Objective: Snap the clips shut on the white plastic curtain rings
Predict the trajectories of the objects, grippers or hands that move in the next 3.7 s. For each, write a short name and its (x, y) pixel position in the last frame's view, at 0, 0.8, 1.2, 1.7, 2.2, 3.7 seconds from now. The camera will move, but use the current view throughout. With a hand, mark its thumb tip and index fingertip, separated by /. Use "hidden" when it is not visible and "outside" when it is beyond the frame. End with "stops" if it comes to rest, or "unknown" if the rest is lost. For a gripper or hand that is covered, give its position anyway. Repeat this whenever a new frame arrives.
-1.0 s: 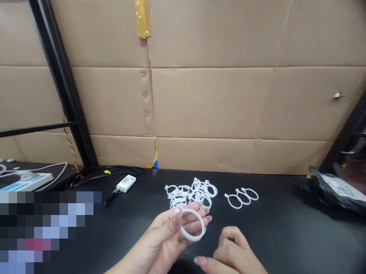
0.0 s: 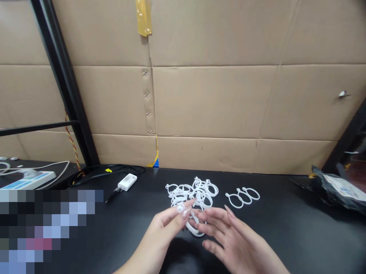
white plastic curtain ring: (189, 219) (190, 224) (190, 224) (188, 219) (191, 232) (200, 243)
left hand: (191, 210)/(199, 206) (193, 211)/(200, 207) (193, 212)/(199, 206) (189, 210)/(193, 200) (193, 220)/(201, 213) (208, 252)/(212, 226)
right hand: (225, 207)/(210, 210) (223, 210)/(201, 217) (222, 208)/(199, 219) (218, 236)/(197, 216) (217, 236)/(190, 234) (197, 262)/(188, 253)

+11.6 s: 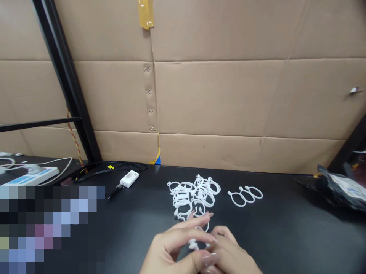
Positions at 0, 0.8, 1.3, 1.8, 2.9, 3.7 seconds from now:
white plastic curtain ring: (200, 248) (202, 251) (204, 256) (208, 234) (246, 214) hidden
white plastic curtain ring: (201, 224) (201, 224) (201, 224) (201, 224) (201, 224) (214, 225)
left hand: (213, 255)/(215, 243) (211, 254)/(215, 234) (207, 241)/(220, 234) (210, 259)/(204, 211) (171, 193)/(195, 199) (187, 204)/(195, 200)

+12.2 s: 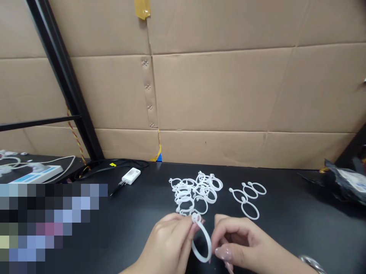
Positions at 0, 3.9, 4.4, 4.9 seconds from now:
white plastic curtain ring: (201, 240) (205, 250) (205, 240) (262, 195)
left hand: (194, 226)/(204, 235) (198, 235)/(197, 257) (201, 233)/(199, 247) (199, 230)/(207, 216)

